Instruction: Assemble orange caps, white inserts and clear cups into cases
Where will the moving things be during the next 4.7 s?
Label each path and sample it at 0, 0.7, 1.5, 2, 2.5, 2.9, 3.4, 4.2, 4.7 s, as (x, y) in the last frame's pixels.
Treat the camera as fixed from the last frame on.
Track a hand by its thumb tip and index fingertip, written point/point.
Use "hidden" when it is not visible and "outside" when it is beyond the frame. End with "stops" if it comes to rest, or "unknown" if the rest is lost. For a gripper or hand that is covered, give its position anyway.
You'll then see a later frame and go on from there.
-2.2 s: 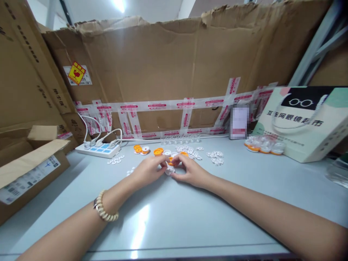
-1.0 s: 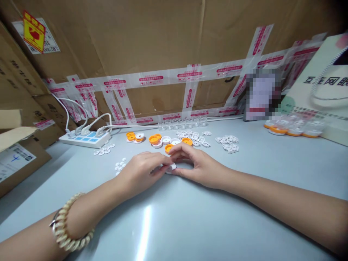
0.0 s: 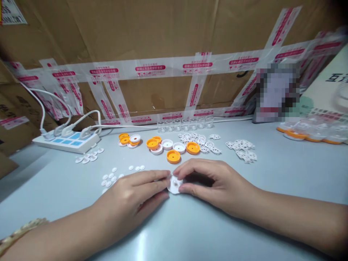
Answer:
small white disc: (138, 168) (138, 168) (138, 168) (138, 168) (138, 168) (138, 168) (137, 168) (171, 183) hidden
left hand: (165, 192)/(177, 186) (165, 195)/(181, 187) (164, 197)/(177, 188) (165, 196)/(180, 191) (163, 206)/(182, 195) (129, 163)/(131, 164) (129, 167)/(134, 169) (163, 190)/(171, 194) (163, 194)/(173, 195)
right hand: (179, 187)/(176, 184) (181, 190)/(175, 192) (182, 193)/(174, 197) (180, 191)/(174, 196) (178, 206)/(175, 197) (178, 203)/(175, 195) (177, 197)/(173, 183) (177, 200)/(179, 194) (178, 199)/(178, 192)

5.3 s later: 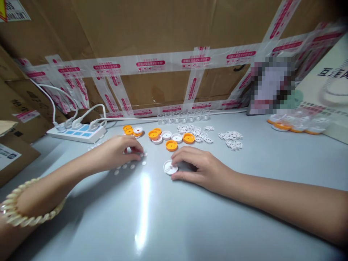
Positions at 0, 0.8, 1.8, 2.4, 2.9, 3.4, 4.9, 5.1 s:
white round case base: (170, 167) (170, 170) (169, 165) (169, 165) (168, 165) (171, 166) (175, 156) (175, 155)
orange round cap: (154, 134) (154, 134) (154, 134) (154, 134) (154, 134) (153, 133) (164, 155) (164, 153)
left hand: (141, 155)/(142, 155) (153, 154)/(153, 156) (171, 171)/(168, 164) (171, 172)/(168, 164) (172, 172)/(168, 163) (161, 138)/(158, 128) (169, 156)/(171, 149) (167, 154)/(170, 147)
right hand: (172, 177)/(173, 170) (179, 166)/(175, 163) (178, 163)/(173, 166) (179, 165)/(173, 169) (179, 167)/(171, 169) (178, 177)/(170, 157) (175, 167)/(170, 153) (174, 164)/(170, 151)

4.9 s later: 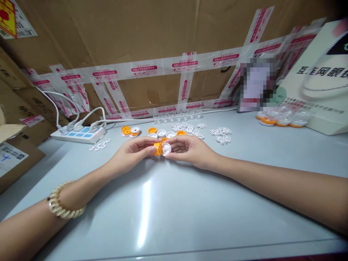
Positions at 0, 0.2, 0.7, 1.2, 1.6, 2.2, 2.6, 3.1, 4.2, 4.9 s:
orange round cap: (158, 149) (157, 147) (158, 150) (160, 151) (162, 152) stops
left hand: (160, 149)/(163, 144) (158, 147)/(162, 142) (159, 149)/(163, 143) (161, 151)/(166, 145) (162, 152)/(167, 147) (164, 155)/(167, 149) (165, 157)/(164, 155) (162, 161)/(168, 156) (163, 160)/(168, 158) (164, 160)/(170, 150)
right hand: (166, 158)/(162, 147) (165, 156)/(163, 145) (164, 159)/(164, 149) (163, 164)/(164, 153) (162, 164)/(163, 153) (161, 166)/(162, 156) (162, 164)/(161, 159) (162, 167)/(163, 155) (164, 165)/(163, 157) (166, 164)/(169, 148)

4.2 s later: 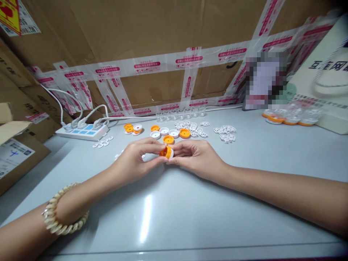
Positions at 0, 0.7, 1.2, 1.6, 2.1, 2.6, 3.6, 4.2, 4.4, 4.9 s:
orange round cap: (166, 152) (166, 151) (165, 149) (164, 148) (165, 149) (165, 149) (165, 142) (167, 146) stops
left hand: (165, 158)/(170, 156) (165, 158)/(172, 148) (166, 156)/(167, 143) (167, 155)/(166, 144) (167, 155)/(167, 145) (167, 153)/(166, 146) (164, 145)/(169, 136) (167, 149)/(171, 139) stops
right hand: (166, 163)/(165, 155) (168, 162)/(171, 146) (166, 160)/(165, 147) (165, 160)/(168, 147) (166, 162)/(167, 149) (166, 162)/(168, 148) (169, 160)/(174, 147) stops

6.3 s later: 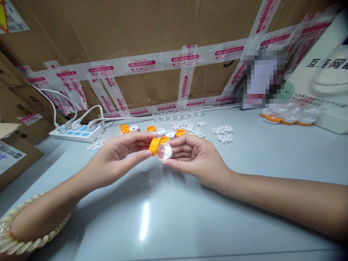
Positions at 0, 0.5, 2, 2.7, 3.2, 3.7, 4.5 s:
orange round cap: (154, 146) (159, 149) (161, 153) (159, 155) (160, 162) stops
white perforated insert: (202, 124) (202, 124) (202, 124) (202, 124) (202, 124) (201, 124) (153, 146)
left hand: (151, 153)/(160, 137) (156, 155)/(164, 142) (156, 157)/(165, 148) (160, 163)/(165, 151) (161, 169)/(167, 160) (162, 169)/(167, 154) (152, 154)/(155, 143)
right hand: (163, 168)/(170, 149) (164, 169)/(171, 151) (162, 169)/(170, 155) (162, 168)/(165, 150) (164, 170)/(169, 154) (199, 126)/(200, 123) (141, 148)/(155, 144)

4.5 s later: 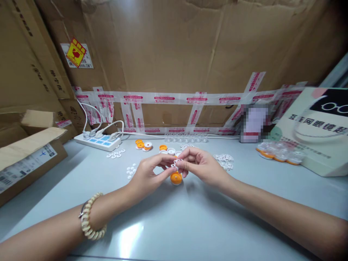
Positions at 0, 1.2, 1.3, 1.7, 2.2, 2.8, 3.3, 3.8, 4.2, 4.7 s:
orange round cap: (193, 157) (193, 157) (193, 157) (194, 158) (177, 145) stops
white perforated insert: (176, 164) (169, 155) (169, 156) (167, 154) (166, 153) (168, 157) (175, 166) (176, 166) (180, 171) (179, 178)
small white perforated insert: hidden hidden hidden hidden hidden (193, 155) (178, 165) (181, 166) (178, 168) (179, 172)
left hand: (175, 170)/(178, 162) (165, 160)/(165, 157) (165, 160)/(165, 157) (163, 159)/(163, 155) (162, 158)/(163, 154) (165, 162)/(165, 159) (175, 170)/(173, 169) (174, 167)/(170, 167) (177, 170)/(175, 171) (176, 175)/(174, 174)
right hand: (173, 165)/(178, 163) (192, 154)/(187, 154) (193, 154)/(187, 152) (193, 162)/(192, 162) (178, 148)/(174, 146) (191, 156)/(193, 155) (184, 168)/(181, 172) (185, 165)/(173, 161) (181, 168)/(170, 165) (180, 177)/(172, 173)

